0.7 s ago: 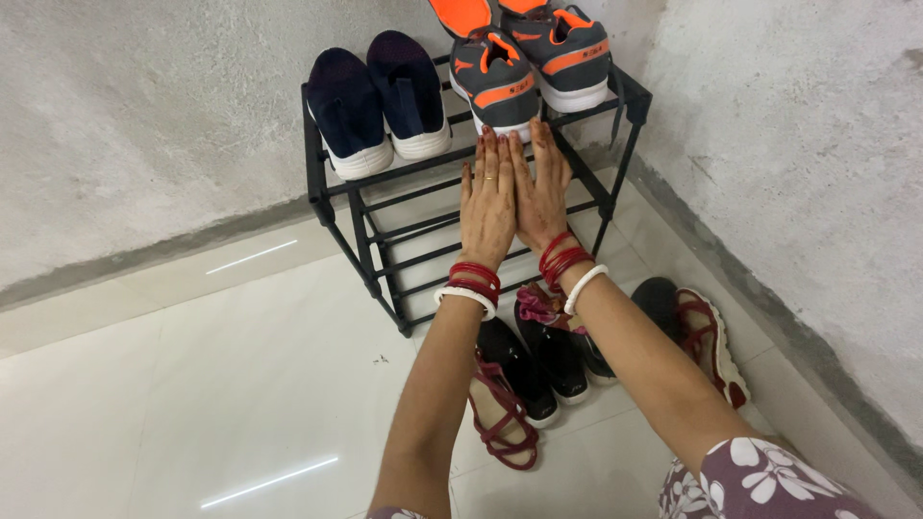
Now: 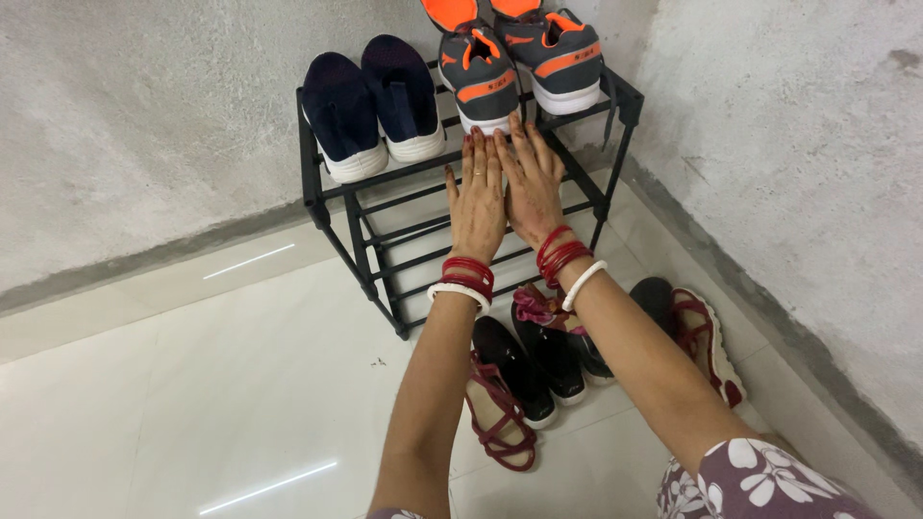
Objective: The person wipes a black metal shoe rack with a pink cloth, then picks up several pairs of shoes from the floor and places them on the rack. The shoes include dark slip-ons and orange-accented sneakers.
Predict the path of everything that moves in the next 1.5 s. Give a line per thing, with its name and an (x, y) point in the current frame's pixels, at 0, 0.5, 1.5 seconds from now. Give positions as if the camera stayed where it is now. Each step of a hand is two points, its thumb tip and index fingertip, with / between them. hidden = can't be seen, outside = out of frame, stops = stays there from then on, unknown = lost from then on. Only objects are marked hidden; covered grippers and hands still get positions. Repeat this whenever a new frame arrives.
right hand: (500, 179)/(499, 131) (504, 183)/(499, 129) (523, 184)/(500, 132)

